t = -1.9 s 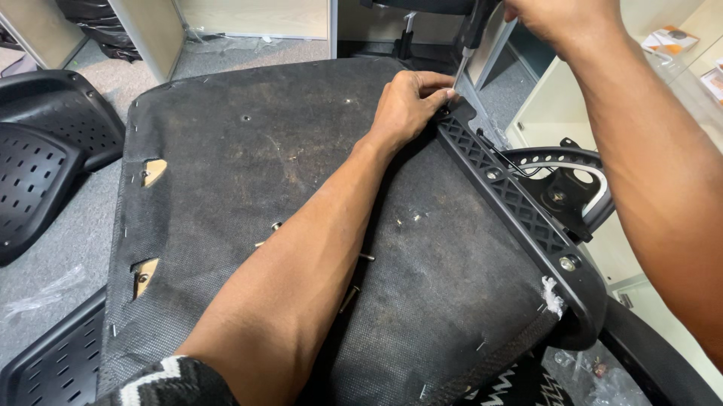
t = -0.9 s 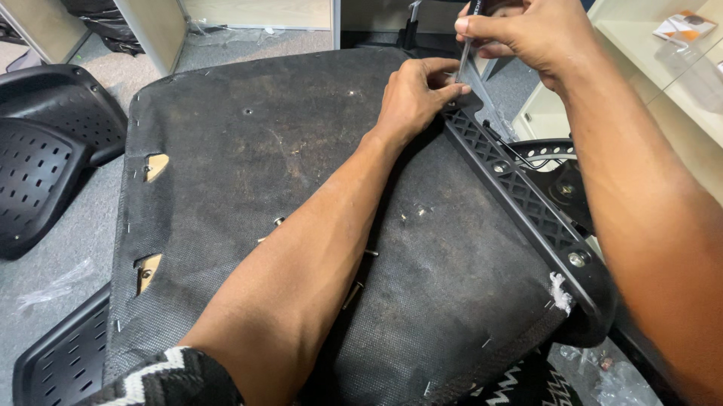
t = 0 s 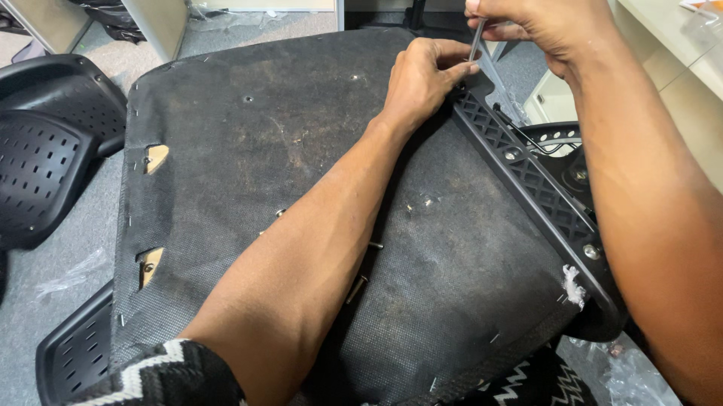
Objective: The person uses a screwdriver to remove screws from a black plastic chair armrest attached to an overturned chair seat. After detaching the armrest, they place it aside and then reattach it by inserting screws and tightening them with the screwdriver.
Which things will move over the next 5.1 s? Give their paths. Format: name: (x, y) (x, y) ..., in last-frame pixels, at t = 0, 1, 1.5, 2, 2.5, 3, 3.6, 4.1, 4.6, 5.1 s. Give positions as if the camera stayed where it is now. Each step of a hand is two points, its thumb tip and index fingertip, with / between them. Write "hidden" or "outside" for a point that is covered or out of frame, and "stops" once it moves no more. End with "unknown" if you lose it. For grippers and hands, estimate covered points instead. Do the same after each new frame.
black-handled screwdriver: (480, 25) (481, 28) (478, 33) (479, 35) (479, 34) (479, 32) (482, 17) (485, 6) outside outside
right hand: (478, 7)/(479, 4) (473, 1)/(468, 10) (477, 12)/(476, 10) (479, 11)/(477, 8) (481, 15)/(477, 15) (476, 7)/(472, 10) (481, 4)/(477, 1) (479, 3)/outside (475, 8)/outside (474, 13)/outside

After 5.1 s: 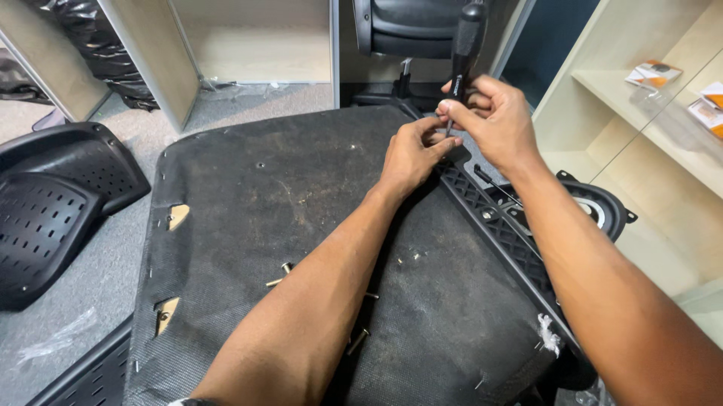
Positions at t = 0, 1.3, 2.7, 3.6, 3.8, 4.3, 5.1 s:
black-handled screwdriver: (460, 74) (454, 76) (451, 84) (456, 87) (465, 89) (463, 88) (457, 82)
left hand: (454, 141)/(447, 126) (451, 142)/(446, 131) (444, 146)/(447, 139) (443, 128)/(446, 118) (449, 115)/(451, 107) (458, 105)/(455, 98) (473, 101)/(465, 85)
right hand: (446, 105)/(445, 89) (446, 116)/(446, 107) (447, 123)/(444, 116) (444, 125)/(444, 121) (452, 126)/(448, 119) (453, 133)/(446, 127) (446, 147)/(442, 145)

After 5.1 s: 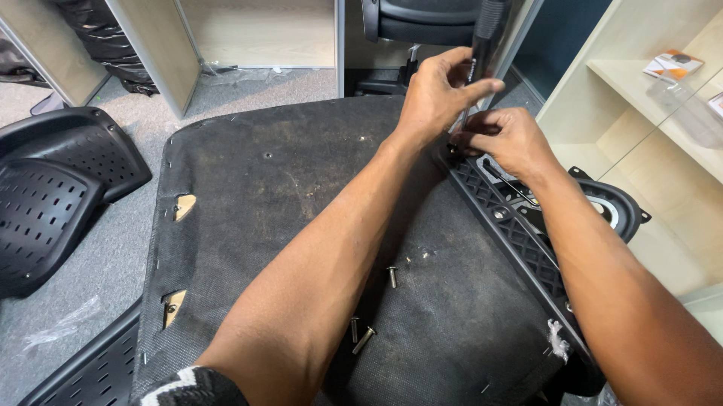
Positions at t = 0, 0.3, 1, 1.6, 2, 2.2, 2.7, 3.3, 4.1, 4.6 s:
left hand: (495, 87)/(486, 69) (493, 80)/(498, 58) (490, 83)/(484, 44) (486, 79)/(483, 46) (497, 76)/(490, 41) (497, 81)/(483, 50) (488, 78)/(488, 57) (493, 81)/(486, 52) (493, 82)/(478, 52) (487, 79)/(485, 60)

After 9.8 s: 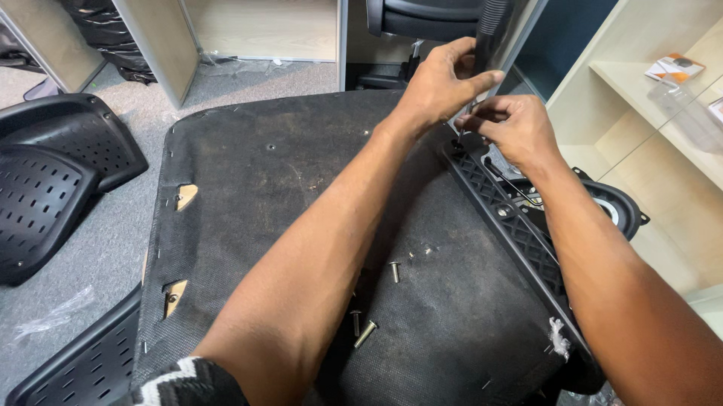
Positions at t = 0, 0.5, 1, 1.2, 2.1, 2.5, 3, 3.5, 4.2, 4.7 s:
left hand: (495, 76)/(492, 54) (489, 70)/(494, 53) (488, 82)/(485, 58) (484, 82)/(491, 57) (487, 83)/(476, 66) (479, 81)/(490, 64) (489, 92)/(473, 74) (491, 79)/(481, 53) (499, 86)/(487, 71) (490, 78)/(496, 63)

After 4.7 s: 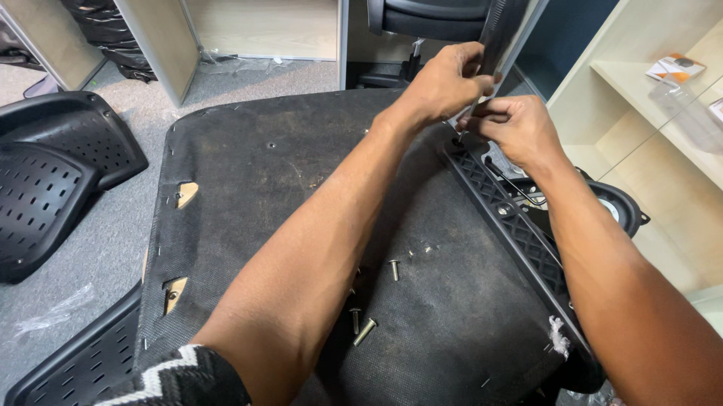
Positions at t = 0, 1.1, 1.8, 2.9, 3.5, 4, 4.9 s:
black-handled screwdriver: (488, 62) (503, 64) (489, 62) (502, 62) (498, 59) (496, 61) (488, 60)
left hand: (493, 78)/(499, 64) (501, 77)/(492, 59) (496, 78)/(481, 69) (513, 86)/(495, 56) (507, 84)/(490, 71) (497, 78)/(488, 64) (508, 77)/(485, 62)
right hand: (469, 124)/(464, 119) (462, 128)/(471, 125) (462, 125)/(465, 121) (464, 126)/(474, 128) (458, 126)/(477, 132) (470, 119)/(465, 117) (466, 113)/(469, 114)

